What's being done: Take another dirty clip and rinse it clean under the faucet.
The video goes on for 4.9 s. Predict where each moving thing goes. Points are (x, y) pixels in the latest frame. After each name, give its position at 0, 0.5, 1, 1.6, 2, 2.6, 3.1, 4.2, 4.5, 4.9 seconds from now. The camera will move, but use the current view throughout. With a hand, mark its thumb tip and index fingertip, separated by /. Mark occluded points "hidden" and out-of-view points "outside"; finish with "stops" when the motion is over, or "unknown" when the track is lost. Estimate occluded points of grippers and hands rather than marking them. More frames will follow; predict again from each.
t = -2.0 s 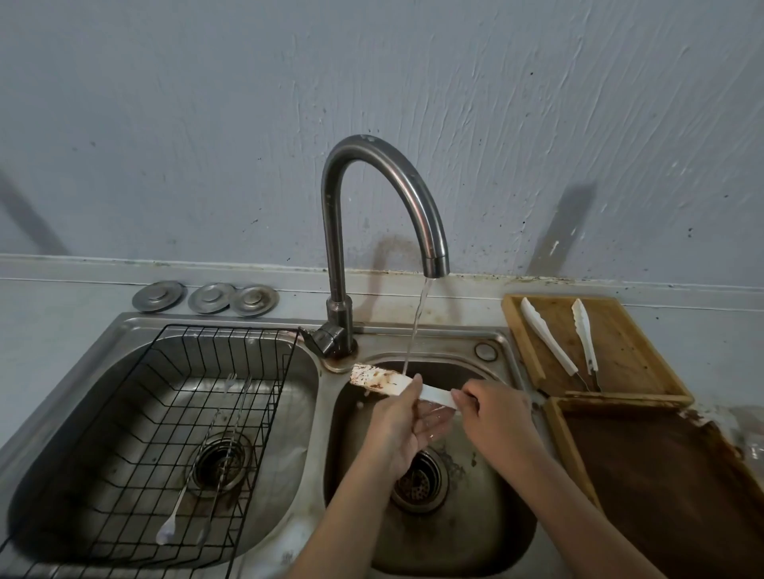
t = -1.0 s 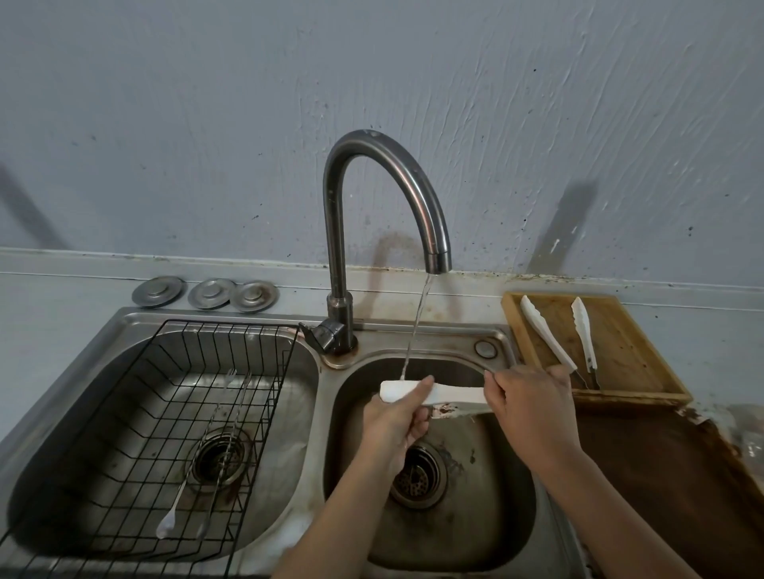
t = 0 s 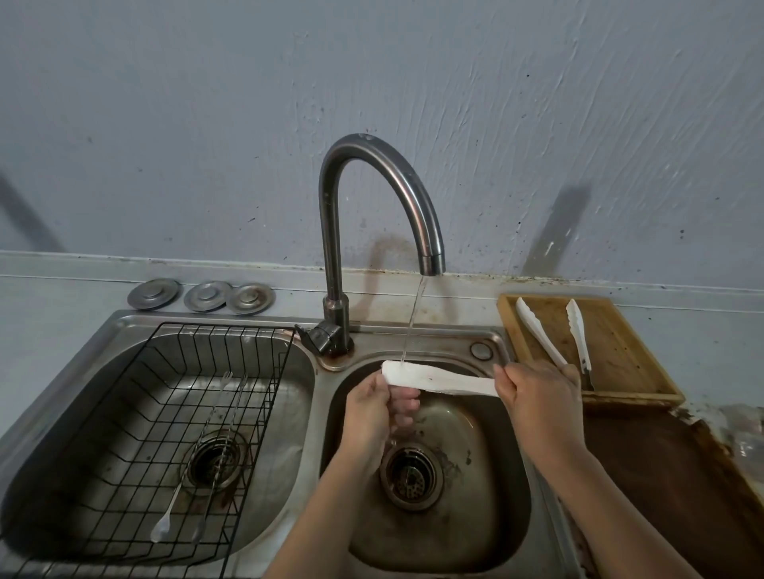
white plastic tongs: (463, 383) (445, 376) (440, 377) (447, 374) (458, 380) (458, 380) (469, 376) (478, 390) (470, 386) (460, 378)
left hand: (381, 375)/(402, 384) (406, 373)/(420, 386) (407, 372)/(419, 384) (383, 367)/(408, 388) (380, 369)/(411, 394) (411, 381)/(386, 368) (395, 362)/(403, 371) (406, 393)/(424, 392) (415, 392)/(396, 380) (385, 328)/(386, 342)
right hand: (498, 375)/(505, 396) (481, 373)/(483, 389) (478, 373)/(479, 388) (459, 377)/(474, 392) (480, 410)/(484, 407) (479, 414)/(479, 405) (483, 412)/(490, 402) (492, 379)/(492, 387) (483, 373)/(481, 382) (469, 376)/(463, 378)

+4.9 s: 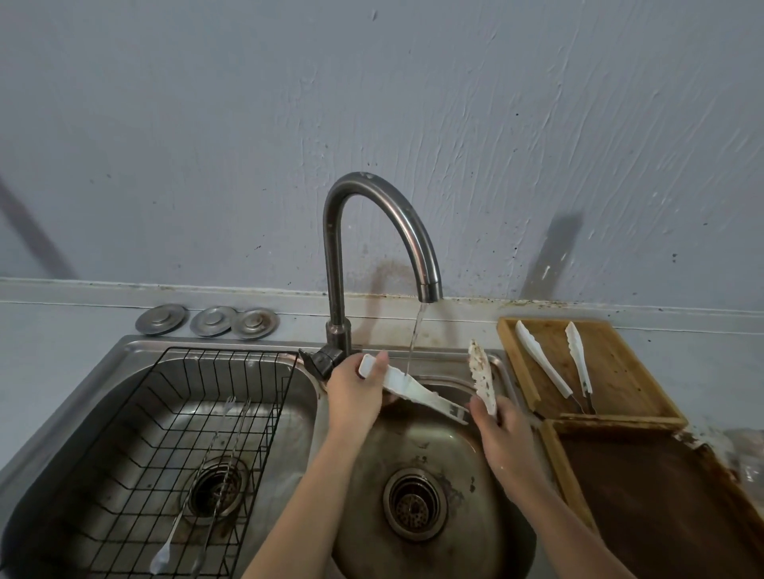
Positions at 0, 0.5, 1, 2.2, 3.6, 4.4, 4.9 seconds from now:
white plastic tongs: (461, 401) (467, 404) (461, 404) (470, 433) (459, 429) (440, 416) (426, 395)
left hand: (387, 351)/(387, 365) (396, 358)/(401, 357) (444, 426)/(425, 408) (395, 396)/(383, 384) (388, 391)/(391, 383) (444, 412)/(415, 404) (405, 387)/(396, 381)
right hand: (469, 399)/(463, 401) (475, 403)/(470, 400) (451, 426)/(449, 440) (473, 451)/(485, 448) (461, 436)/(459, 417) (447, 427)/(445, 397) (431, 405)/(430, 393)

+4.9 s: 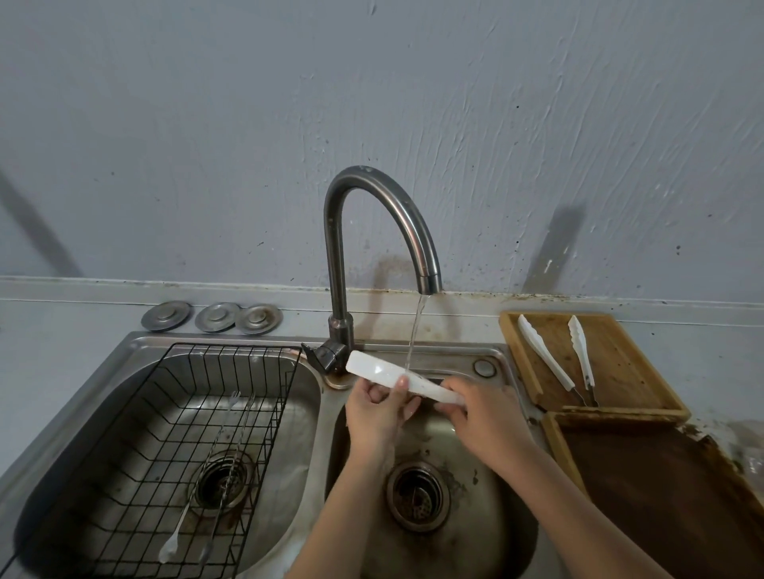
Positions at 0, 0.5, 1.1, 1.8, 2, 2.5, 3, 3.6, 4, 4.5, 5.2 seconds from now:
white plastic tongs: (427, 388) (406, 381) (420, 393) (408, 384) (393, 373) (425, 388) (466, 410) (482, 415) (478, 415) (478, 414) (454, 402)
left hand: (407, 380)/(398, 374) (373, 369)/(392, 367) (378, 371)/(397, 370) (354, 364)/(373, 357) (342, 353)/(360, 344) (371, 366)/(392, 362) (393, 388)/(404, 378) (405, 413)/(421, 416) (401, 418)/(411, 421) (405, 420)/(412, 425) (383, 364)/(408, 364)
right hand: (433, 397)/(431, 386) (399, 380)/(411, 396) (418, 418)/(402, 401) (441, 405)/(428, 390) (424, 400)/(421, 385) (420, 403)/(436, 377) (460, 434)/(478, 411) (491, 427)/(501, 418) (495, 432)/(496, 408) (492, 429)/(494, 406) (445, 437)/(447, 413)

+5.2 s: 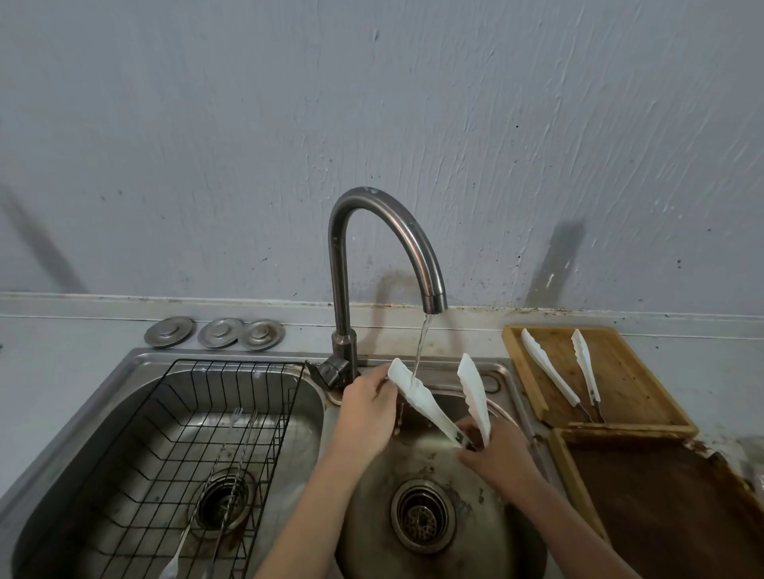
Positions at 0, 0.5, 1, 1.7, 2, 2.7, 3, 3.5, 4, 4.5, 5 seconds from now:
white plastic tongs: (460, 420) (449, 419) (443, 402) (432, 400) (432, 399) (449, 431) (443, 434) (423, 407) (408, 404) (387, 420) (431, 434)
left hand: (388, 382)/(413, 382) (450, 432)/(426, 403) (415, 389)/(420, 386) (398, 396)/(406, 377) (405, 404)/(412, 386) (418, 389)/(420, 362) (440, 408)/(438, 400) (379, 395)/(394, 402) (393, 416)/(417, 417) (362, 409)/(373, 404) (325, 374)/(314, 372)
right hand: (451, 456)/(452, 431) (458, 453)/(456, 445) (429, 421)/(430, 431) (422, 412)/(425, 418) (414, 403)/(425, 426) (463, 418)/(461, 469) (457, 435)/(456, 476) (443, 396)/(441, 390) (408, 366)/(413, 358) (383, 418)/(417, 404) (435, 411)/(430, 466)

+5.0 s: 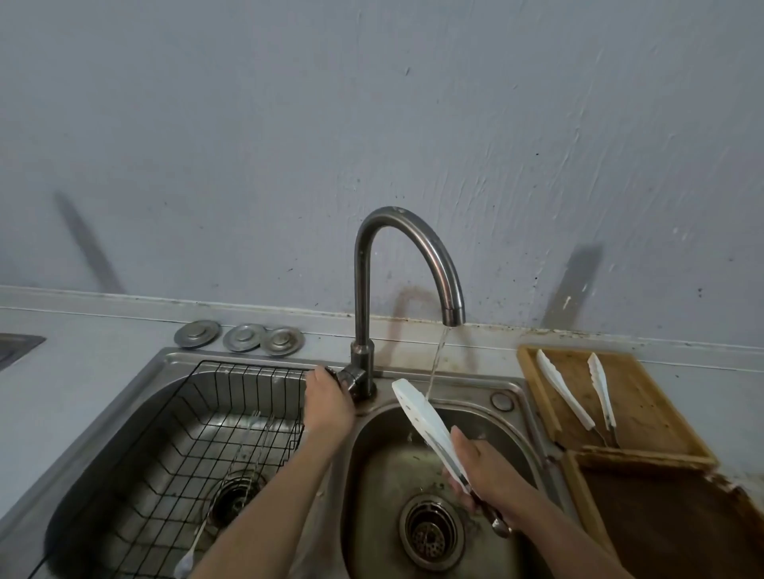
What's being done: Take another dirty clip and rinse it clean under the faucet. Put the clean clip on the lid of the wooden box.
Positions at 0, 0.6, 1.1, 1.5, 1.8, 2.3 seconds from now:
white plastic tongs: (444, 444) (470, 405) (474, 497) (476, 532) (498, 479) (633, 411)
metal faucet lever: (343, 378) (342, 363) (343, 366) (343, 365) (338, 378) (338, 378)
left hand: (343, 381)/(332, 379) (347, 375)/(330, 362) (348, 375)/(330, 364) (348, 377)/(330, 364) (397, 424)/(359, 403) (543, 435)/(558, 408)
right hand: (449, 422)/(443, 476) (476, 407)/(474, 434) (482, 472)/(481, 477) (479, 512)/(479, 512) (494, 486)/(516, 516) (629, 422)/(664, 410)

